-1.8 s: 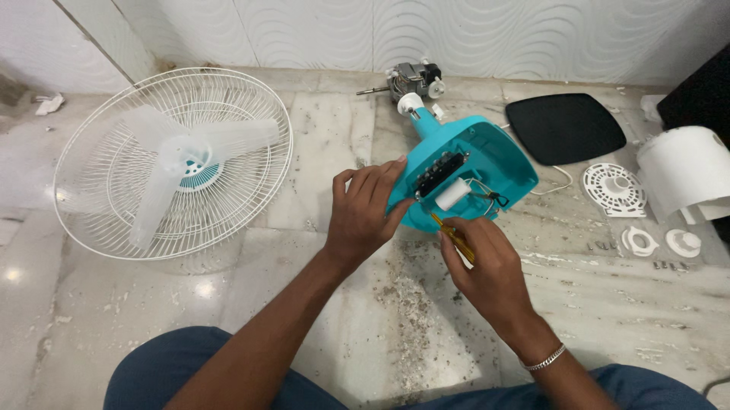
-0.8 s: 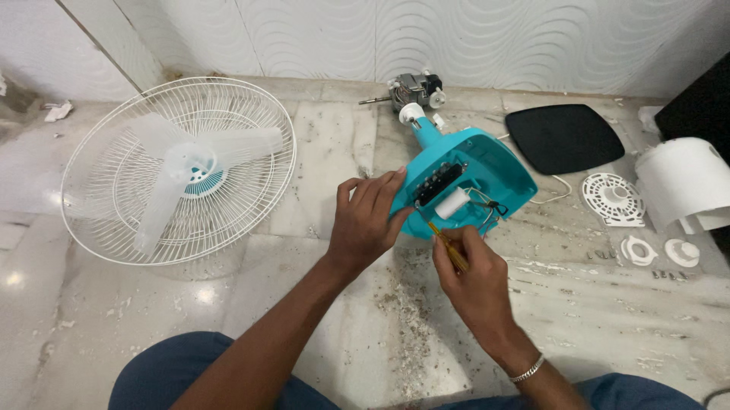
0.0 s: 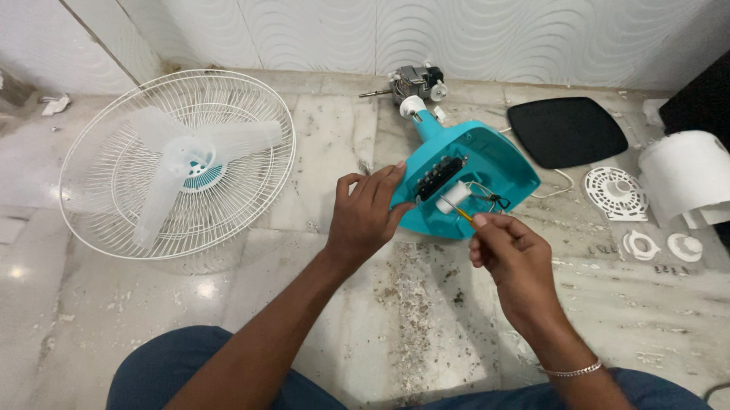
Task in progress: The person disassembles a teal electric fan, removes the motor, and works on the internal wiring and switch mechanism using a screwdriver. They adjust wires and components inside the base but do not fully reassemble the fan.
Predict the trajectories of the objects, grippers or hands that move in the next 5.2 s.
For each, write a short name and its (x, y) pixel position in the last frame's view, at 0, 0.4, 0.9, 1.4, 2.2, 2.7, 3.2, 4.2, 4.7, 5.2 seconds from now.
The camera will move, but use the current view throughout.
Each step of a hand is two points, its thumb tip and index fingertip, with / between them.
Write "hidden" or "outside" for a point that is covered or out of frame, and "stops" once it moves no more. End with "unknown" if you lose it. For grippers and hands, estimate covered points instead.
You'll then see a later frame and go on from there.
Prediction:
yellow-handled screwdriver: (469, 219) (456, 233) (443, 225) (441, 223) (455, 222) (453, 229) (447, 227) (449, 219) (447, 231) (444, 227)
right hand: (482, 223)/(477, 227) (449, 236)/(454, 222) (446, 240)/(446, 222) (444, 241)/(445, 222) (470, 221)/(464, 232) (449, 234)/(453, 221) (441, 231)/(447, 220) (463, 220)/(456, 231) (442, 235)/(447, 222) (438, 237)/(441, 221)

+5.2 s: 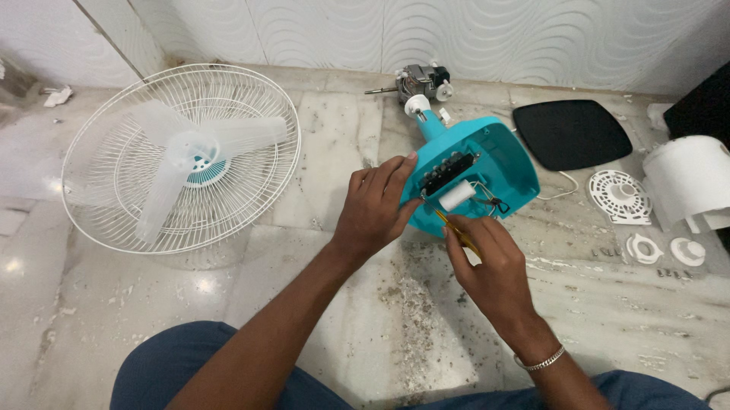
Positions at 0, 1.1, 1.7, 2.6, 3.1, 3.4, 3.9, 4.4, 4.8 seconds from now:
yellow-handled screwdriver: (452, 227) (472, 210) (453, 228) (442, 225) (463, 215) (467, 219) (451, 226) (443, 222) (442, 220)
right hand: (446, 236)/(449, 220) (485, 214)/(476, 219) (447, 236)/(452, 220) (440, 229)/(450, 228) (479, 215)/(469, 221) (461, 226)/(469, 210) (445, 232)/(451, 218) (442, 234)/(447, 221) (449, 230)/(447, 237)

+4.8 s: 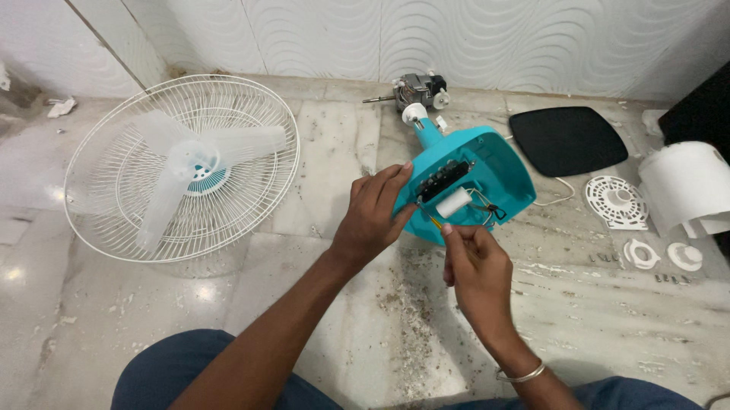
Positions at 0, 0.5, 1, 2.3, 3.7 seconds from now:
yellow-handled screwdriver: (439, 225) (465, 227) (470, 225) (439, 228) (458, 235)
right hand: (447, 236)/(445, 243) (482, 226)/(474, 235) (462, 229)/(470, 214) (441, 246)/(442, 231) (451, 244)/(456, 231)

